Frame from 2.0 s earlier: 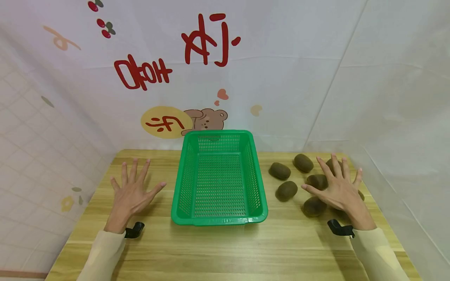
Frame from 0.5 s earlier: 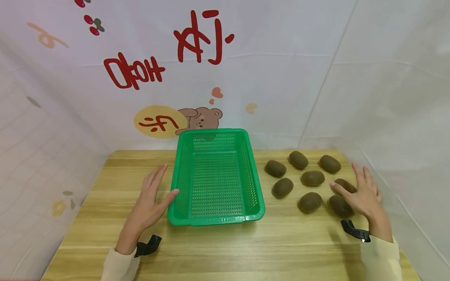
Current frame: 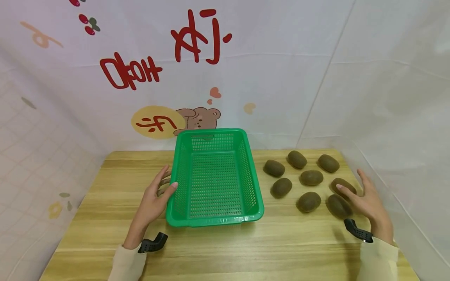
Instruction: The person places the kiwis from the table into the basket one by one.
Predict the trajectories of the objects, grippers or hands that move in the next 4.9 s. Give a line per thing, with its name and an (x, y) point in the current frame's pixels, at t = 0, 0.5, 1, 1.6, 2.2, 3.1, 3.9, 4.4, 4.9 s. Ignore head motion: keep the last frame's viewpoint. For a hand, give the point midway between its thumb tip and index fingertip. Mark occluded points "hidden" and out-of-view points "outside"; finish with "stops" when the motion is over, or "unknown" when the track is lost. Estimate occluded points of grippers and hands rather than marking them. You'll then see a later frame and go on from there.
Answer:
brown kiwi: (343, 187) (343, 187) (344, 187) (347, 184) (341, 175) (312, 170) (284, 166) (272, 164) (250, 166)
right hand: (352, 178) (348, 181) (346, 184) (350, 181) (345, 172) (314, 168) (285, 164) (272, 162) (249, 165)

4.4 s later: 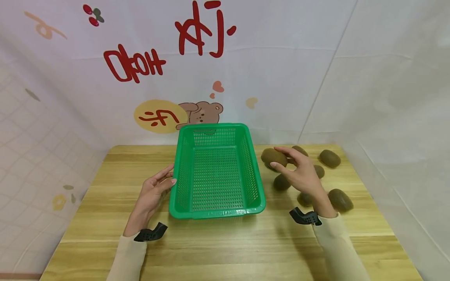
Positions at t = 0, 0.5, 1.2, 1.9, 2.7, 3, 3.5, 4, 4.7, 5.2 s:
brown kiwi: (274, 158) (253, 160) (236, 178) (240, 199) stops
right hand: (275, 157) (251, 159) (243, 165) (263, 162) (304, 162) (317, 166) (334, 177) (338, 189) (337, 196) (338, 191)

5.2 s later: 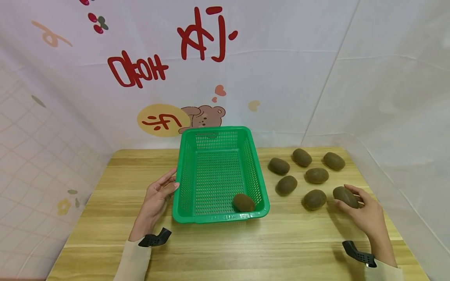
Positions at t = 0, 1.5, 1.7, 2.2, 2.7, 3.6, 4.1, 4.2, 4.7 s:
brown kiwi: (346, 197) (303, 174) (298, 172) (280, 169) (269, 168) (249, 168) (232, 155) stops
right hand: (343, 194) (300, 172) (294, 171) (277, 167) (265, 166) (245, 167) (249, 168) (251, 167) (264, 168)

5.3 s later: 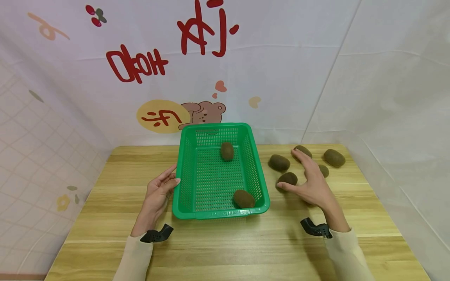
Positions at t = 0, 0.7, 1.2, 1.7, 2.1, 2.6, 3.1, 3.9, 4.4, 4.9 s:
brown kiwi: (314, 196) (314, 196) (314, 196) (315, 197) (315, 196) (311, 191) (303, 184) (284, 173) (275, 169) (262, 168)
right hand: (287, 168) (303, 182) (311, 189) (314, 193) (314, 193) (310, 189) (301, 182) (283, 171) (273, 168) (258, 167)

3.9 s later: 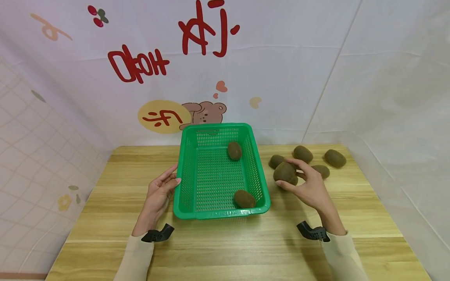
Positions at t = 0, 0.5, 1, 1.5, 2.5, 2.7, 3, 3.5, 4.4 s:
brown kiwi: (285, 173) (276, 169) (262, 168) (250, 167) (204, 177) stops
right hand: (283, 171) (273, 168) (259, 167) (247, 167) (252, 167) (257, 167) (268, 166) (282, 168) (288, 178)

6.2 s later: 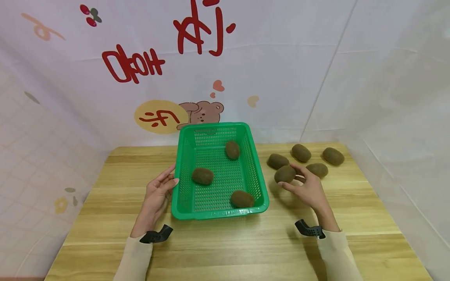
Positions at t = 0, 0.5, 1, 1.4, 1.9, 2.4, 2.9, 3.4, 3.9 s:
brown kiwi: (285, 175) (283, 172) (275, 166) (266, 165) (257, 163) (249, 165) (238, 168) stops
right hand: (287, 173) (284, 171) (276, 166) (267, 164) (256, 162) (249, 165) (250, 166) (255, 163) (262, 159)

